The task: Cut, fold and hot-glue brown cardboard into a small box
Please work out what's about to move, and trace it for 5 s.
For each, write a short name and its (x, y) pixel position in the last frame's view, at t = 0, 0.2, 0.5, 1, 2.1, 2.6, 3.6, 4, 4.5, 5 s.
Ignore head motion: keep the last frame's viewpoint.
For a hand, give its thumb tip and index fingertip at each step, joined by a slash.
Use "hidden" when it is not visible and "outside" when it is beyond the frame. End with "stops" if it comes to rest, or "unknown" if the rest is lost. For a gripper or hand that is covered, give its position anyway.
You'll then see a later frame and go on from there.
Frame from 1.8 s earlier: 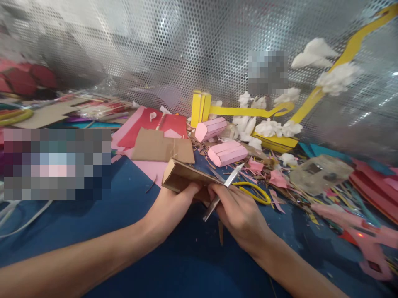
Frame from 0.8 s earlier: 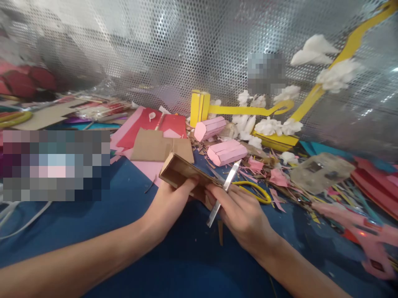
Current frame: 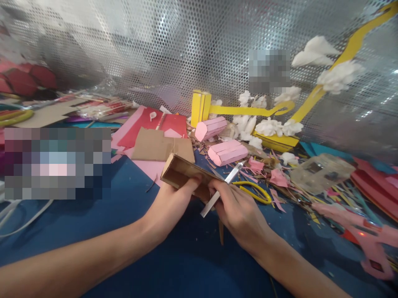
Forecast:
small folded brown cardboard box: (188, 176) (188, 176) (188, 175) (187, 175) (187, 176) (177, 162) (188, 175) stops
silver craft knife: (222, 190) (222, 190) (220, 190) (222, 193) (223, 194) (228, 194) (222, 199) (225, 198) stops
left hand: (200, 175)/(203, 173) (201, 174)/(204, 174) (200, 173)/(202, 171) (200, 172)/(195, 160) (199, 174)/(195, 167) (190, 161)/(188, 156) (200, 172)/(197, 166) (200, 173)/(199, 169) (200, 174)/(200, 171) (200, 175)/(201, 168)
right hand: (216, 191)/(207, 188) (217, 191)/(207, 187) (218, 191)/(207, 190) (218, 193)/(207, 194) (213, 194)/(206, 192) (217, 195)/(208, 193) (217, 197)/(208, 191) stops

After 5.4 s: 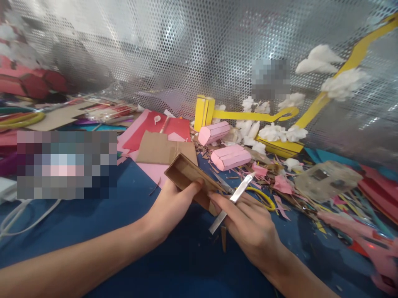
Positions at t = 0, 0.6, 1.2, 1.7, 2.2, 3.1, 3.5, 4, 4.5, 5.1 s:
small folded brown cardboard box: (192, 181) (192, 182) (189, 173) (189, 170) (198, 178) (211, 172) (218, 181) (218, 192) (219, 196) (220, 198)
silver craft knife: (232, 203) (226, 203) (232, 206) (271, 178) (259, 194) (250, 200) (249, 206) (255, 207) (254, 210) (260, 209)
left hand: (201, 177)/(200, 172) (205, 179)/(202, 173) (194, 169)/(194, 163) (194, 173)/(198, 171) (208, 177)/(209, 171) (206, 169)/(210, 174) (210, 175)/(209, 175) (218, 196)/(224, 184) (227, 206)/(221, 210) (227, 204)/(225, 206)
right hand: (221, 204)/(209, 194) (217, 202)/(209, 197) (223, 208)/(217, 205) (254, 177)/(252, 178) (240, 191)/(236, 189) (231, 198)/(231, 200) (230, 203)/(224, 202) (231, 206)/(227, 206) (225, 214)/(230, 215) (230, 210)/(233, 210)

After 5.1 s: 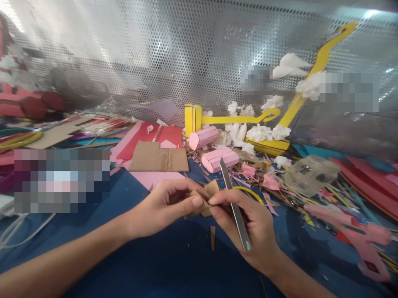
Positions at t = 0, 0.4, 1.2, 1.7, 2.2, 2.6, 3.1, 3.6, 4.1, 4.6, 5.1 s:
small folded brown cardboard box: (201, 197) (201, 197) (200, 198) (207, 187) (185, 170) (176, 168) (193, 195) (198, 201) stops
silver craft knife: (235, 204) (234, 205) (235, 204) (248, 182) (253, 176) hidden hidden hidden hidden hidden hidden
small trapezoid cardboard piece: (204, 208) (204, 208) (204, 208) (204, 208) (204, 208) (205, 207) (227, 184) (208, 206) (207, 205) stops
left hand: (205, 202)/(205, 204) (205, 201)/(202, 205) (208, 206)/(205, 212) (187, 190)/(192, 186) (187, 178)/(184, 157) (188, 175)/(183, 161) (184, 203)/(202, 184) (197, 214)/(209, 188) (195, 209)/(211, 188) (199, 216)/(207, 186) (200, 215)/(207, 188)
right hand: (210, 208)/(211, 207) (210, 209)/(215, 212) (210, 209)/(215, 210) (233, 183)/(221, 179) (244, 177)/(231, 167) (207, 216)/(199, 201) (231, 189)/(229, 180) (213, 203)/(222, 208) (212, 201)/(221, 205) (212, 196)/(214, 198) (213, 196)/(212, 197)

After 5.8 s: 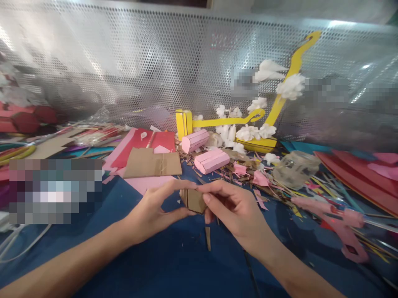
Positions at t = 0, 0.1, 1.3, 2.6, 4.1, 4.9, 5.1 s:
small folded brown cardboard box: (188, 199) (188, 198) (186, 192) (190, 198) (190, 201) (183, 215) (184, 216)
small trapezoid cardboard piece: (197, 200) (197, 200) (193, 193) (199, 199) (195, 192) stops
left hand: (190, 214)/(193, 186) (191, 212)/(193, 186) (188, 206)/(185, 185) (194, 214)/(192, 188) (183, 199)/(192, 196) (184, 204)/(191, 202) (184, 203)/(194, 201)
right hand: (203, 194)/(196, 195) (204, 194)/(198, 195) (209, 189)/(201, 184) (199, 195)/(201, 205) (194, 199)/(194, 197) (194, 211)/(194, 211) (197, 212)/(196, 215)

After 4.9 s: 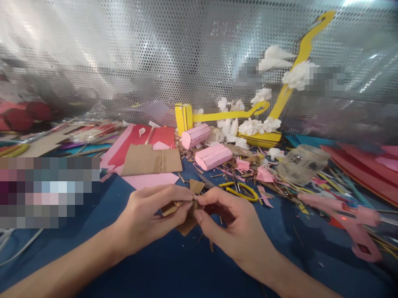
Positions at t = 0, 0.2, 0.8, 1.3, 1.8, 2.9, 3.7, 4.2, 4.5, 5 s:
small folded brown cardboard box: (183, 215) (184, 216) (184, 216) (178, 219) (179, 212) (178, 215) (180, 219) (178, 214) (178, 211) (176, 210)
silver craft knife: hidden hidden hidden hidden hidden (221, 203) (230, 229) (226, 229) (225, 217) (223, 221)
left hand: (184, 204)/(192, 201) (184, 203)/(195, 201) (186, 201)/(193, 200) (184, 206)/(168, 216) (180, 206)/(178, 211) (176, 210)/(173, 213) (181, 211)/(181, 215) unknown
right hand: (195, 212)/(195, 212) (199, 213)/(197, 215) (199, 211)/(196, 213) (199, 202)/(199, 212) (240, 172)/(235, 174) (211, 202)/(217, 208) (211, 228)/(209, 234) (205, 225)/(202, 225) (198, 218)/(200, 219) (198, 220)/(202, 227)

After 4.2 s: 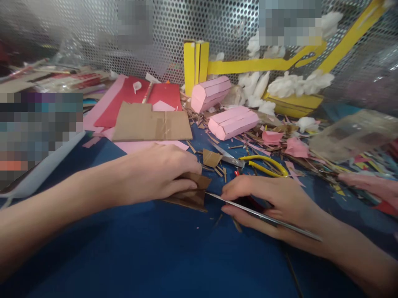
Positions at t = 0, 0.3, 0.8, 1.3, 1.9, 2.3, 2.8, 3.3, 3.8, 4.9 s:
silver craft knife: (262, 216) (262, 201) (261, 207) (264, 201) (265, 197) (265, 204) (268, 203) (262, 192) (263, 202) (267, 189)
right hand: (228, 208)/(224, 208) (220, 199)/(221, 200) (221, 202)/(225, 210) (226, 201)/(236, 210) (226, 201)/(235, 203) (226, 201)/(238, 210) (228, 200)/(238, 208) (223, 197)/(230, 200) (221, 201)/(232, 205) (224, 195)/(233, 195)

